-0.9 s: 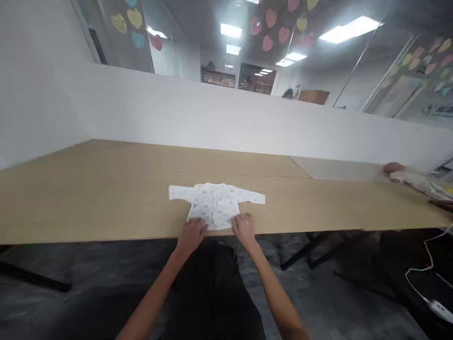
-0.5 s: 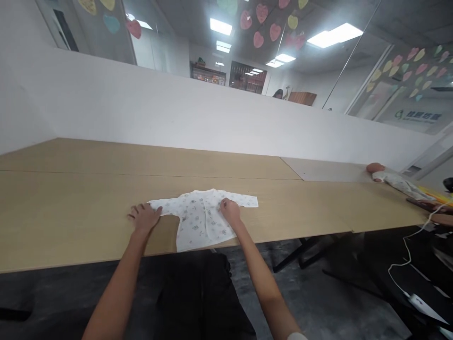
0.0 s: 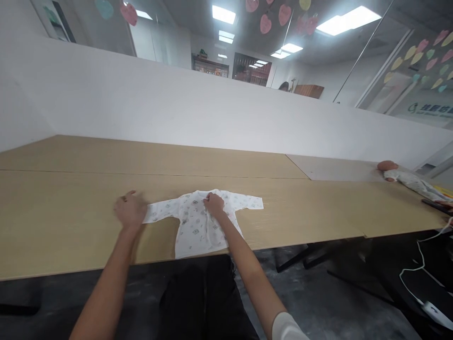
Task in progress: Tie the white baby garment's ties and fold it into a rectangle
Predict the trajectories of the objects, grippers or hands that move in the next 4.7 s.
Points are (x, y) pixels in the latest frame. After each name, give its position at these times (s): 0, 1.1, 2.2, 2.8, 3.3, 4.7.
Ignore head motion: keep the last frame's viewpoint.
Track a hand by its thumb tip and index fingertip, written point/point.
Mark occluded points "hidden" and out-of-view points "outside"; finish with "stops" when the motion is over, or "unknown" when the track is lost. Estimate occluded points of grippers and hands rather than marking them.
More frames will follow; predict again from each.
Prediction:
right hand: (206, 200)/(207, 199) (211, 200)/(209, 200) (217, 201)/(215, 200) (211, 211)/(209, 209) (212, 211)/(210, 210) (213, 219)/(210, 218)

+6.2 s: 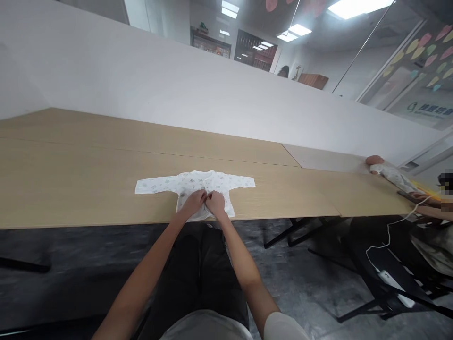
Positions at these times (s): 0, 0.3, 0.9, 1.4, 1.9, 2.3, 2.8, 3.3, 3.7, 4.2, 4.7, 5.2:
left hand: (205, 196)/(207, 198) (205, 198)/(209, 195) (202, 198)/(204, 197) (201, 181)/(203, 178) (203, 178)/(204, 178) (202, 178)/(204, 178) (202, 178)/(204, 179) (203, 179)/(205, 179) (202, 179)/(204, 181) (201, 180)/(203, 181) (203, 187)/(201, 183) (200, 191)/(205, 187)
right hand: (209, 198)/(208, 198) (208, 195)/(206, 199) (213, 193)/(214, 198) (209, 182)/(206, 182) (207, 177)/(204, 177) (206, 178)/(203, 177) (205, 179)/(204, 178) (205, 180)/(203, 179) (205, 182)/(203, 181) (205, 181)/(204, 183) (208, 182)/(205, 181) (205, 190)/(204, 193)

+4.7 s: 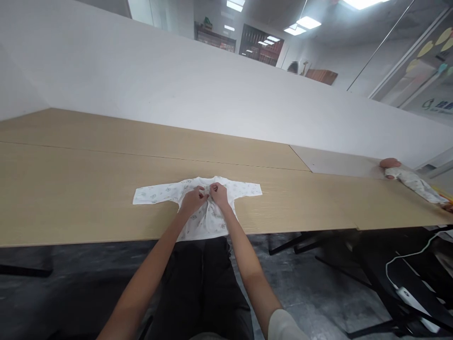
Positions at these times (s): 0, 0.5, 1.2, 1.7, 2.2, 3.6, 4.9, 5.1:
left hand: (207, 195)/(204, 190) (204, 200)/(208, 195) (209, 198)/(210, 199) (209, 196)/(211, 197) (208, 196)/(210, 201) (207, 195)/(203, 191) (205, 208)/(205, 205) (206, 209)/(206, 209)
right hand: (212, 189)/(208, 188) (209, 198)/(208, 201) (214, 198)/(211, 201) (214, 198)/(208, 196) (210, 198)/(209, 198) (210, 197)/(209, 198) (213, 211)/(211, 211) (213, 211)/(210, 211)

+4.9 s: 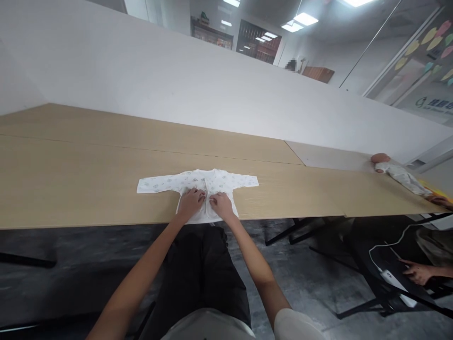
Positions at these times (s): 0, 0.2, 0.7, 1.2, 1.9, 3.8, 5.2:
left hand: (203, 197)/(203, 195) (204, 198)/(205, 198) (207, 199)/(210, 197) (207, 197)/(208, 199) (208, 195)/(208, 199) (188, 171)/(186, 170) (191, 200)/(192, 192)
right hand: (211, 200)/(209, 200) (210, 200)/(208, 200) (210, 196)/(210, 202) (213, 196)/(212, 201) (210, 198)/(208, 197) (223, 170)/(225, 171) (240, 195)/(241, 191)

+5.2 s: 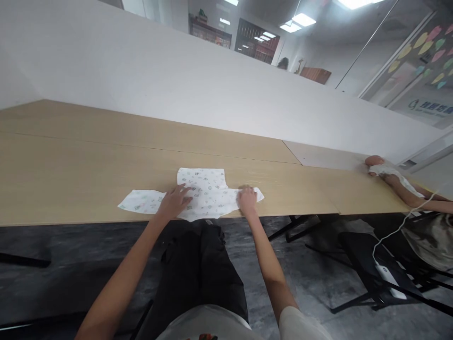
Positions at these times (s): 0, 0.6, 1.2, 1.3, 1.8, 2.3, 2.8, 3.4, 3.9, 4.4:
white patterned baby garment: (202, 195) (201, 184) stops
left hand: (189, 197)/(190, 189) (205, 204)/(207, 192) (215, 205)/(217, 195) (220, 208)/(222, 198) (205, 181)/(210, 181) (199, 189)/(199, 178) (196, 192)/(198, 189) (153, 184)/(148, 183) (207, 197)/(210, 191) (196, 203)/(194, 192)
right hand: (238, 193)/(239, 189) (245, 185)/(248, 183) (253, 189)/(253, 188) (253, 187)/(253, 187) (224, 185)/(224, 171) (217, 198)/(219, 190) (221, 191)/(220, 188) (208, 196)/(206, 195) (214, 184)/(213, 182) (219, 188)/(215, 183)

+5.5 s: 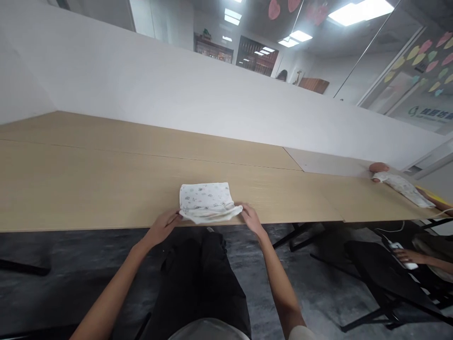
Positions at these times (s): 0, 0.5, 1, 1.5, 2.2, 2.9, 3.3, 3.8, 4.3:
white patterned baby garment: (207, 203) (205, 194) (203, 195) (208, 194) stops
left hand: (182, 214)/(187, 211) (181, 187)/(182, 185) (180, 189)/(179, 185) (185, 188)/(188, 188) (194, 200)/(190, 190) (201, 207)/(203, 196) (172, 206)/(173, 199) (168, 209)/(169, 203) (190, 186)/(192, 186)
right hand: (241, 208)/(234, 208) (229, 187)/(228, 185) (226, 189)/(226, 185) (231, 189)/(226, 184) (225, 194)/(227, 187) (215, 204)/(213, 196) (239, 203)/(237, 199) (247, 209)/(243, 206) (224, 186)/(223, 187)

